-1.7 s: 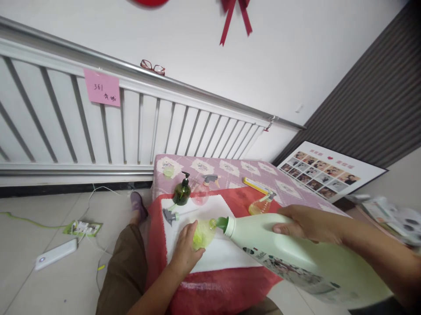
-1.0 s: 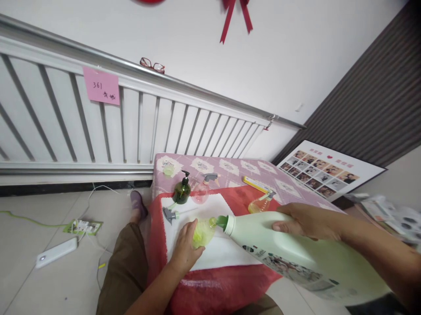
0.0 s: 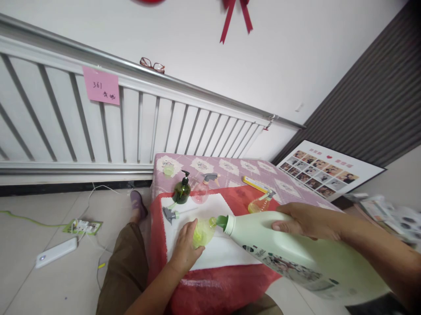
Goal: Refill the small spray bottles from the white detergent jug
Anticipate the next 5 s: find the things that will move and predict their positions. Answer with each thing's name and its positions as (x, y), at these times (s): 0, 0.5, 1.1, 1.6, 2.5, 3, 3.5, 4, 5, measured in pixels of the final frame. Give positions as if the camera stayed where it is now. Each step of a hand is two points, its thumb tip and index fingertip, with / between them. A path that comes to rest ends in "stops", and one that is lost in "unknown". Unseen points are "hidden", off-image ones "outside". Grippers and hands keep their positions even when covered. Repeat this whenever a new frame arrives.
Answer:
white detergent jug: (305, 254) (305, 253) (306, 255) (305, 254) (303, 256) (269, 230) (250, 215) (240, 206) (240, 206)
left hand: (200, 247)/(196, 220) (200, 247)/(196, 220) (200, 247)/(196, 220) (199, 246)/(196, 220) (199, 246)/(195, 220) (199, 246)/(193, 221) (198, 245)/(190, 220) (200, 241)/(188, 218) (176, 219)/(176, 216)
right hand: (269, 223)/(276, 228) (270, 224)/(278, 228) (272, 224)/(279, 228) (271, 224)/(278, 226) (274, 232)/(276, 234) unknown

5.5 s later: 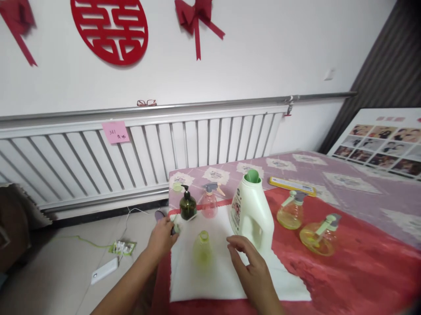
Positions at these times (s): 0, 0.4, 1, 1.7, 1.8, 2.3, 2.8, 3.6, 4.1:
gray and green spray head: (175, 227) (164, 225) (177, 206) (185, 204) (186, 205) hidden hidden (209, 227) (205, 228)
left hand: (175, 233)/(174, 228) (160, 233)/(161, 229) (169, 211)/(173, 215) (182, 206)/(186, 207) (182, 207)/(186, 207) (201, 221)/(205, 218) (209, 236)/(212, 230) (188, 240)/(210, 219) (211, 262)/(207, 238)
right hand: (231, 246)/(228, 242) (232, 243)/(228, 238) (229, 244)/(225, 242) (232, 242)/(226, 242) (232, 242)/(226, 241) (222, 246)/(219, 232) (206, 260)/(205, 234) (202, 262)/(203, 232) (211, 262)/(207, 236)

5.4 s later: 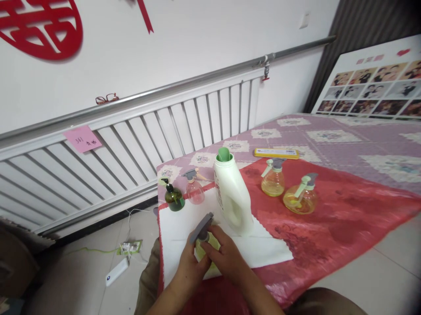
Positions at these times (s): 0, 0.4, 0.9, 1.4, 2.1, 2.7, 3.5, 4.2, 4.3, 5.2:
left hand: (211, 248)/(204, 228) (210, 249)/(206, 233) (211, 250)/(206, 231) (213, 250)/(204, 228) (212, 249)/(205, 228) (213, 249)/(204, 226) (211, 251)/(206, 234) (209, 242)/(202, 231) (208, 241)/(202, 230) (202, 238)/(205, 228)

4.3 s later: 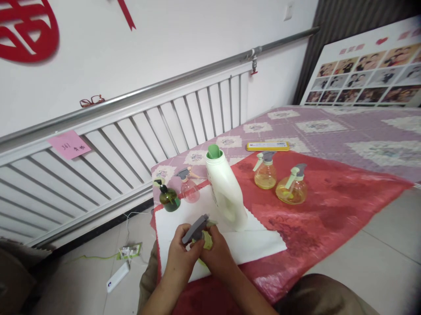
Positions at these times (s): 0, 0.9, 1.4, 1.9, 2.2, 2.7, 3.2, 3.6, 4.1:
gray and green spray head: (195, 230) (199, 232) (197, 233) (198, 237) (196, 239) (192, 238) stops
left hand: (202, 239)/(196, 229) (196, 237)/(200, 227) (196, 237)/(198, 224) (195, 235)/(196, 229) (205, 246)/(198, 229) (198, 240)/(199, 223) (193, 239)/(194, 230) (205, 264)/(200, 238) (208, 259)/(202, 232)
right hand: (194, 244)/(197, 231) (199, 241)/(198, 222) (197, 241)/(200, 219) (196, 243)/(194, 231) (195, 244)/(200, 234) (200, 242)/(192, 225) (195, 245)/(195, 231) (196, 247)/(194, 225) (195, 249)/(194, 226)

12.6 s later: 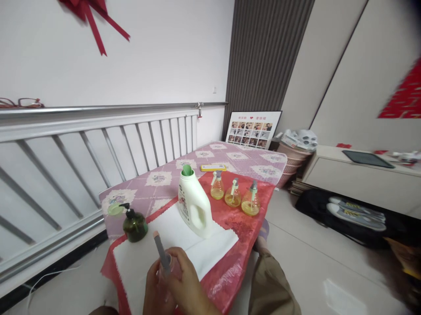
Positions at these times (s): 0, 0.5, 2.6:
gray and pink spray head: (162, 251) (164, 251) (134, 256)
right hand: (164, 273)/(165, 258) (164, 263)/(162, 253) (146, 252)/(139, 245)

